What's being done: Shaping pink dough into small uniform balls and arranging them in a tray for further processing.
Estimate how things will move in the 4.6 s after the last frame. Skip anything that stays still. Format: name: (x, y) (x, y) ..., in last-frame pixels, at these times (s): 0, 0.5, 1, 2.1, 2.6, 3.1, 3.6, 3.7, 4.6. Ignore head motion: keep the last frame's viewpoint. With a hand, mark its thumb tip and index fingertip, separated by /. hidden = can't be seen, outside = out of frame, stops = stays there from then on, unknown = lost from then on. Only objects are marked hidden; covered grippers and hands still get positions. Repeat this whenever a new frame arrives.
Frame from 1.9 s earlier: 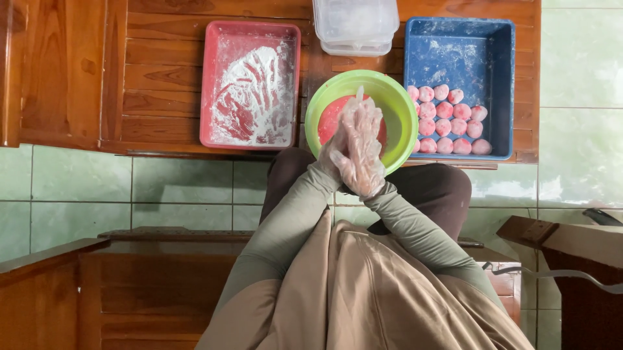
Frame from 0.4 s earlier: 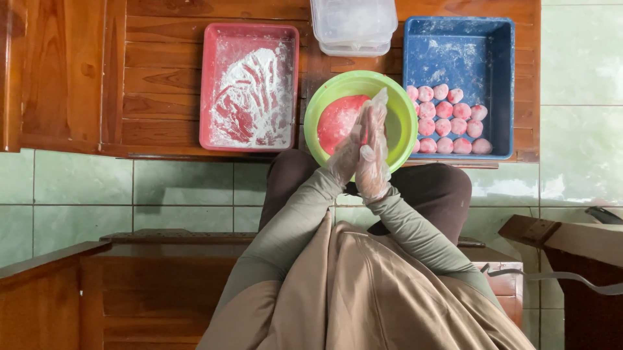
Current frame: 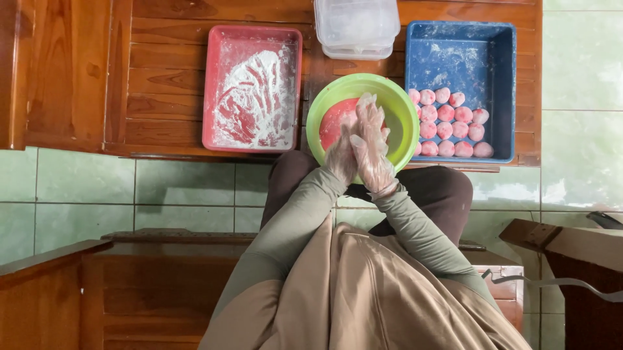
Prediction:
pink dough ball: hidden hidden hidden hidden (368, 146) (355, 153) (343, 158) (336, 160) (273, 114)
left hand: (342, 115)/(368, 95) (343, 145)/(360, 112) (324, 129)/(349, 100) (378, 137)/(380, 119) (349, 134)/(369, 102) (383, 156)/(391, 120) (365, 183)/(377, 162) (361, 177)/(370, 165) (275, 106)/(279, 94)
right hand: (358, 129)/(374, 98) (338, 144)/(354, 101) (326, 179)/(336, 131) (397, 125)/(397, 97) (374, 135)/(377, 104) (371, 160)/(374, 125) (413, 136)/(369, 119) (409, 135)/(365, 121) (417, 144)/(378, 132)

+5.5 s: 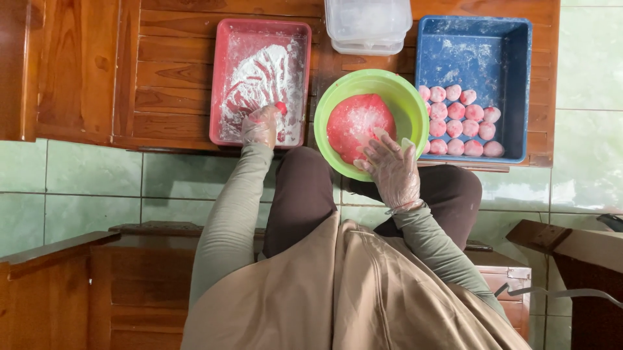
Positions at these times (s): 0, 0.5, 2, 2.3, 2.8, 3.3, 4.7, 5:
pink dough ball: (280, 108) (287, 111) hidden hidden hidden (290, 124) (287, 116) (333, 116)
left hand: (282, 109)/(280, 110) (298, 141)/(292, 132) (297, 118)/(292, 118) (297, 118)/(287, 107) (297, 127)/(287, 121) (290, 125)/(283, 113) (300, 117)/(291, 111) (348, 122)/(339, 109)
right hand: (415, 143)/(383, 133) (413, 143)/(382, 133) (388, 140)/(376, 130) (386, 142)/(377, 131) (383, 144)/(376, 132) (381, 144)/(375, 131) (382, 144)/(375, 132) (376, 140)/(369, 127)

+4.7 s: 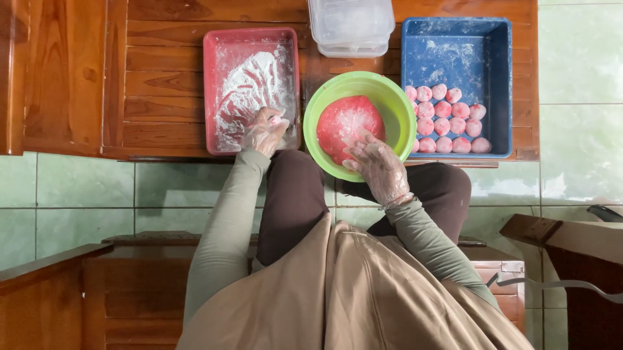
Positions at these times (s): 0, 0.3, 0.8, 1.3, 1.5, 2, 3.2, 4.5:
pink dough ball: (275, 121) (321, 119) (374, 135) (471, 89) hidden hidden (471, 98) (471, 98)
left hand: (290, 121)/(281, 115) (337, 125)/(327, 112) (371, 138)/(374, 112) (368, 126)/(368, 113) (372, 124)/(367, 116) (367, 123)/(369, 105) (351, 123)/(352, 117) (355, 136)/(349, 141)
right hand: (370, 145)/(363, 134) (364, 141)/(358, 128) (366, 137)/(372, 121) (468, 92)/(468, 87) (483, 95)/(482, 89) (465, 97)/(471, 90) (353, 144)/(365, 127) (371, 129)/(372, 124)

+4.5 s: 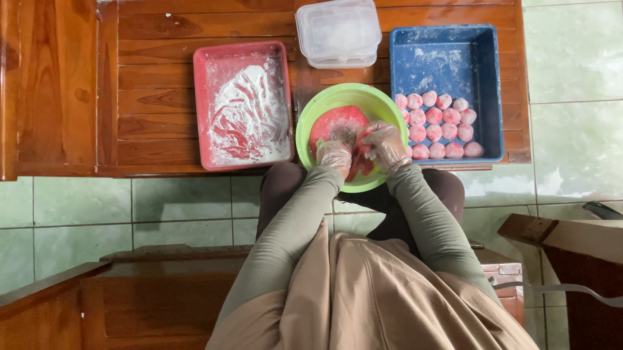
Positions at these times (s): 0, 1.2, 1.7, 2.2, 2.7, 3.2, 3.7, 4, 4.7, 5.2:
stretchy piece of pink dough: hidden (346, 144) (349, 140) (350, 145) (343, 139) (346, 139) (348, 140) (349, 140) (341, 134) (328, 122)
left hand: (348, 144)/(342, 149) (350, 127)/(348, 126) (353, 131)/(348, 130) (352, 132)/(354, 123) (341, 121)/(345, 118) (354, 131)/(346, 128) (363, 137)/(355, 135) (354, 145)/(350, 144) (355, 138)/(349, 131) (340, 116)/(339, 112)
right hand: (363, 139)/(364, 133) (425, 112)/(429, 102) (462, 102)/(462, 101) (463, 101)/(466, 91) (358, 150)/(372, 139) (356, 150)/(360, 157) (357, 146)/(350, 145) (354, 145)/(352, 137) (348, 149)/(361, 148) (350, 147)/(357, 149)

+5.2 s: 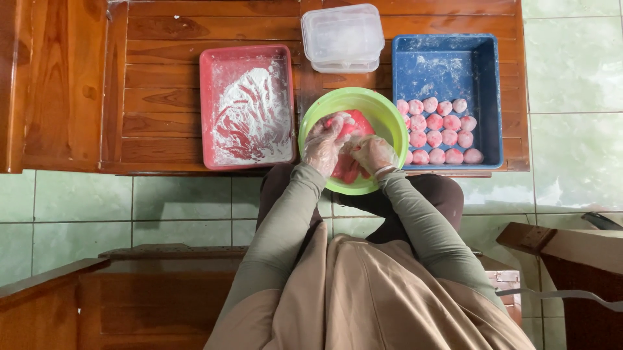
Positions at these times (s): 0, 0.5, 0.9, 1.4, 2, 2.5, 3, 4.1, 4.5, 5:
stretchy piece of pink dough: (331, 123) (341, 135) (350, 143) (360, 147) (372, 149) (364, 147) (356, 145) (358, 139) (356, 146) (362, 151)
left hand: (342, 118)/(342, 114) (342, 123)/(338, 109) (361, 147)/(345, 113) (360, 153)/(354, 118) (356, 167)/(353, 124) (350, 143)/(336, 125) (356, 143)/(350, 117) (364, 146)/(352, 119) (365, 152)/(342, 111) (363, 149)/(342, 115)
right hand: (351, 150)/(359, 152) (345, 155)/(350, 134) (340, 152)/(352, 133) (369, 134)/(370, 138) (392, 125)/(392, 128) (344, 163)/(342, 143) (351, 148)/(355, 142) (368, 145)/(359, 141) (357, 152)/(365, 140) (369, 140)/(370, 141)

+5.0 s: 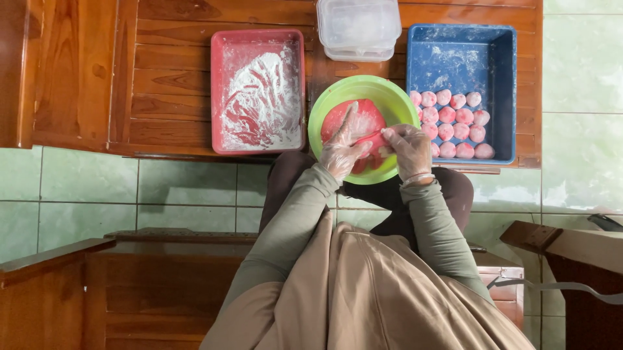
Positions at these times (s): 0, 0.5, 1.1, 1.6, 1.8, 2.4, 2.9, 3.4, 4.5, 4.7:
stretchy piece of pink dough: (373, 142) (392, 141) (363, 136) (367, 138) (363, 141) (364, 141) (377, 143) (363, 140) (396, 146) (401, 145)
left hand: (374, 140)/(353, 104) (368, 155)/(365, 109) (360, 132)/(347, 101) (376, 143)/(366, 116) (370, 135)/(364, 130) (335, 122)/(342, 125) (371, 135)/(364, 124) (368, 138)/(365, 117) (369, 152)/(373, 120) (366, 155)/(373, 119)
right hand: (380, 131)/(381, 133) (421, 121)/(420, 124) (381, 141)/(385, 126) (362, 141)/(372, 137) (361, 142)/(369, 142) (381, 146)/(388, 144) (384, 138)/(385, 138) (377, 138)/(382, 133) (431, 127)/(434, 129) (440, 124)/(444, 126)

